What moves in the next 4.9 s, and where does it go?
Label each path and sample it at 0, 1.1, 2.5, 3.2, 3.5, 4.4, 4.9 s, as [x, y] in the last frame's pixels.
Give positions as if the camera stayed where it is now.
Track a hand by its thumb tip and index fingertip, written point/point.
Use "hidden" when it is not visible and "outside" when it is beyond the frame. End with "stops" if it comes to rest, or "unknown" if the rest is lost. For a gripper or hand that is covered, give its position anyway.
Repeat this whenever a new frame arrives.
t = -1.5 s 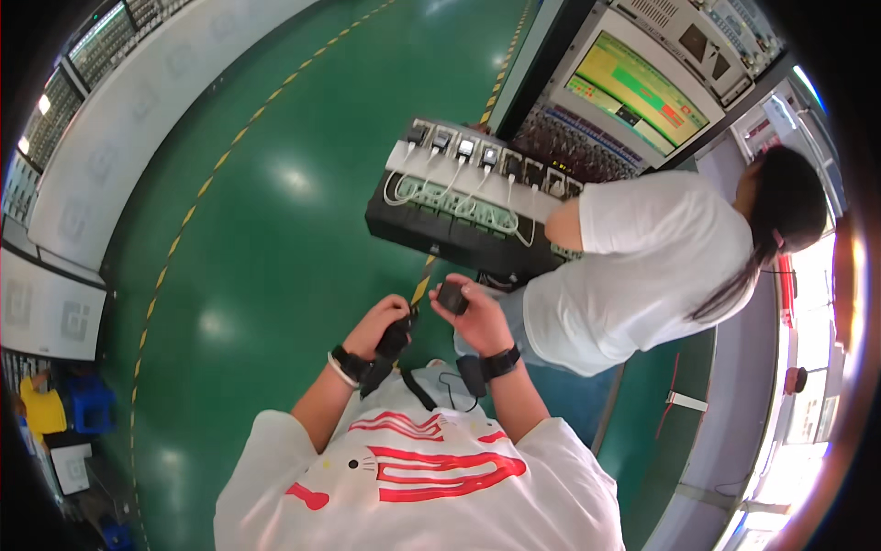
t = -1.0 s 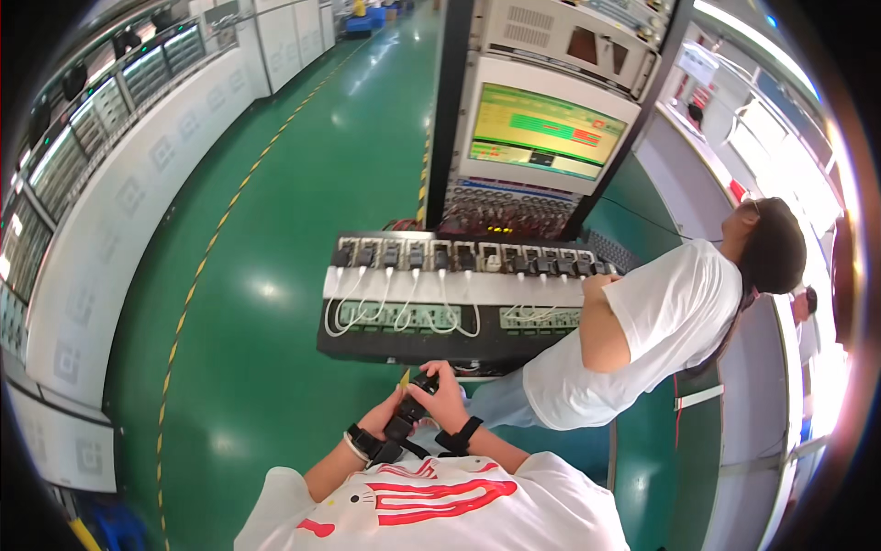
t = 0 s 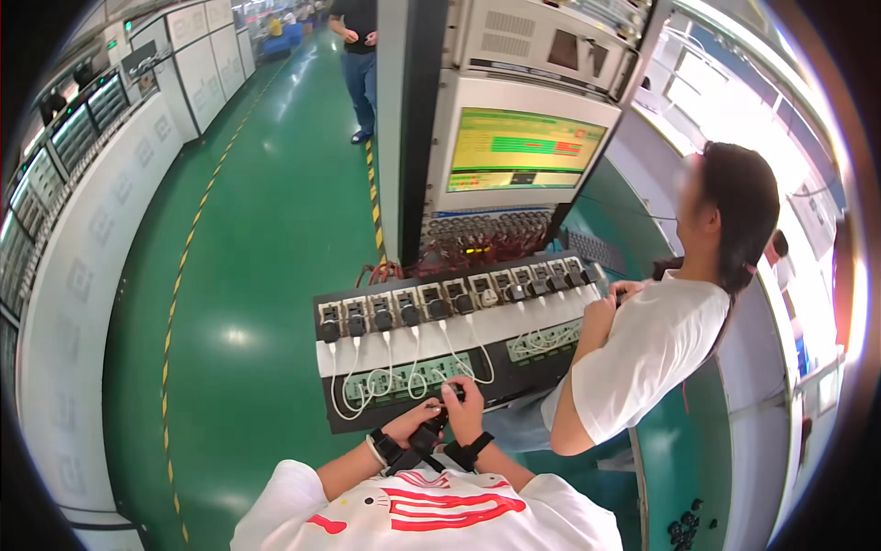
black power adapter: [453, 394] [415, 406] [386, 423] [406, 423] [408, 418] [414, 405] [427, 405]
bunch of black power adapters: [431, 428] [401, 428] [379, 449] [394, 448] [396, 443] [403, 431] [412, 432]
left hand: [438, 410]/[445, 408] [406, 393]/[421, 406] [383, 426]/[394, 422] [402, 423]/[411, 421] [405, 417]/[413, 418] [409, 405]/[416, 407] [422, 406]/[428, 408]
right hand: [444, 389]/[448, 386] [404, 413]/[409, 397] outside outside [537, 517]/[531, 512] [507, 479]/[508, 479] [671, 544]/[685, 550]

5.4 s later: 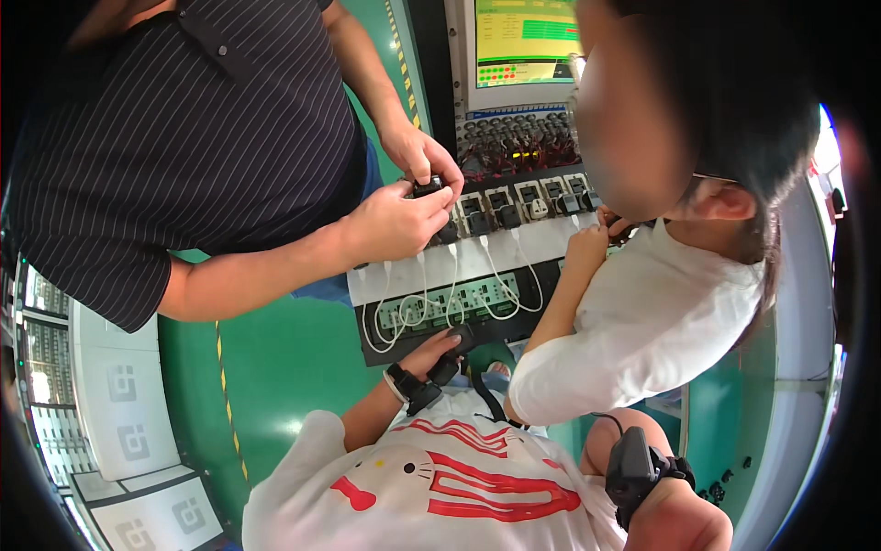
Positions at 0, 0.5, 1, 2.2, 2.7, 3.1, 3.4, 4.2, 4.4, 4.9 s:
black power adapter: [461, 336] [462, 340] hidden [459, 346] [471, 348] [462, 347] [452, 341] [479, 354] [486, 353] [488, 358]
bunch of black power adapters: [446, 366] [446, 370] hidden [442, 375] [450, 374] [443, 372] [433, 368] [446, 382] stops
left hand: [457, 337]/[467, 337] [459, 339]/[467, 339] [460, 343]/[473, 338] [456, 347]/[463, 348] [468, 346]/[475, 350] [460, 344]/[467, 348] [448, 338]/[457, 345] [467, 349]/[477, 362] stops

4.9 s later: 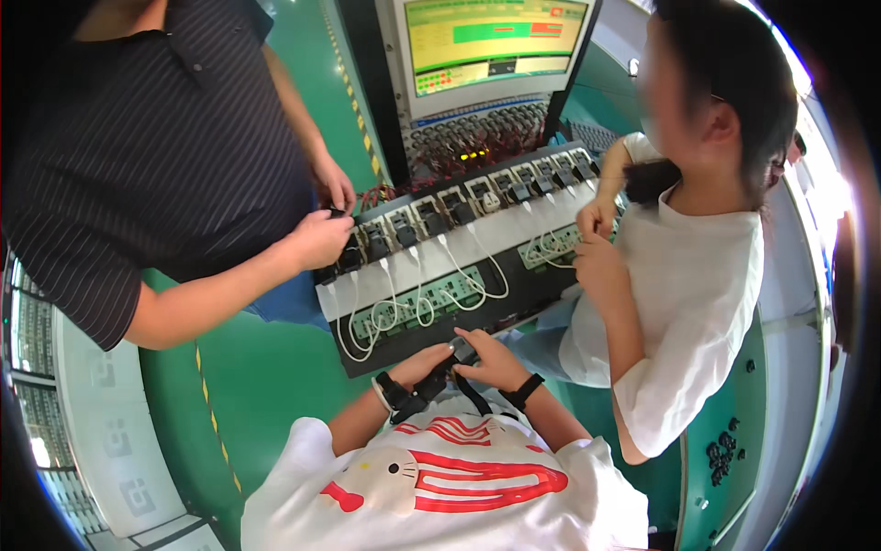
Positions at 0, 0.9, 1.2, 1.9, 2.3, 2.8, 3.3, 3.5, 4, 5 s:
black power adapter: [464, 350] [460, 356] [473, 356] [468, 329] [467, 329] [437, 330] [437, 344] [443, 348] [440, 338] [453, 314]
bunch of black power adapters: [434, 380] [438, 386] [446, 377] [462, 361] [462, 366] [431, 363] [422, 374] [424, 375] [427, 366] [439, 348]
left hand: [449, 346]/[458, 357] [449, 352]/[458, 364] [455, 337]/[469, 352] [460, 328]/[475, 347] [458, 326]/[473, 339] [426, 328]/[444, 342] [428, 341]/[442, 352] [435, 344]/[446, 358] [433, 339]/[444, 349] [439, 310]/[461, 325]
right hand: [458, 370]/[459, 329] [454, 378]/[463, 330] [466, 381]/[479, 342] [462, 377]/[477, 370] [479, 372]/[484, 363] [502, 343]/[501, 344] [438, 368]/[444, 366] [449, 366]/[451, 364] [568, 268]/[562, 261] [518, 347]/[520, 331]

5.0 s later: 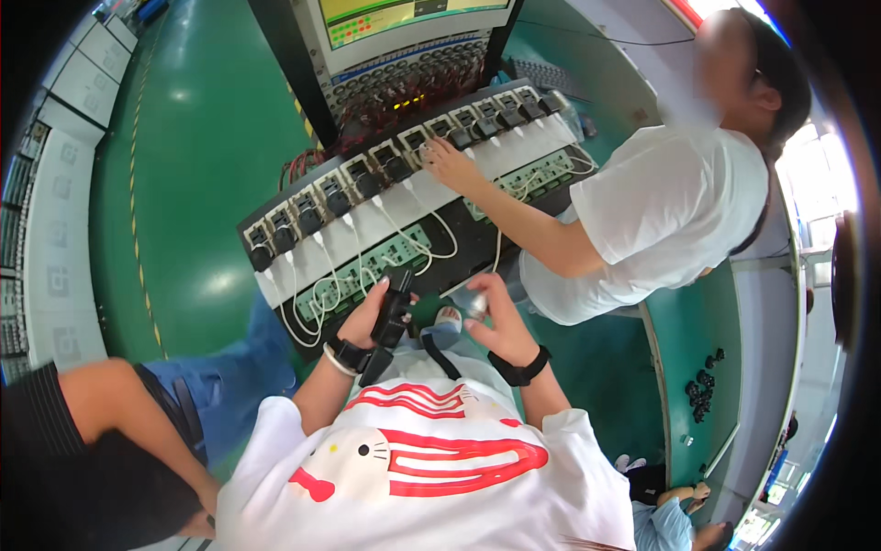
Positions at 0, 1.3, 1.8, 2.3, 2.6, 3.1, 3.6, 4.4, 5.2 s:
black power adapter: [399, 282] [401, 279] [394, 269] [400, 273] [401, 275] [406, 276] [411, 278] [436, 223] [436, 154]
white USB cable: [496, 259] [480, 264] [483, 261] [493, 250] [493, 251] [497, 250] [498, 253] [497, 229] [470, 235]
left hand: [384, 280]/[410, 292] [393, 281]/[404, 287] [381, 271]/[396, 278] [391, 275]/[402, 281] [393, 278]/[403, 284] [398, 276]/[411, 287] [403, 278]/[416, 287] [396, 285]/[403, 271] [379, 292]/[388, 285]
right hand: [473, 315]/[473, 296] [432, 276]/[429, 279] [432, 270]/[429, 273] [431, 273]/[428, 275] [432, 273]/[429, 276] [437, 275]/[434, 277] [438, 277]/[437, 282] [438, 233]/[435, 212] [429, 163]/[444, 144]

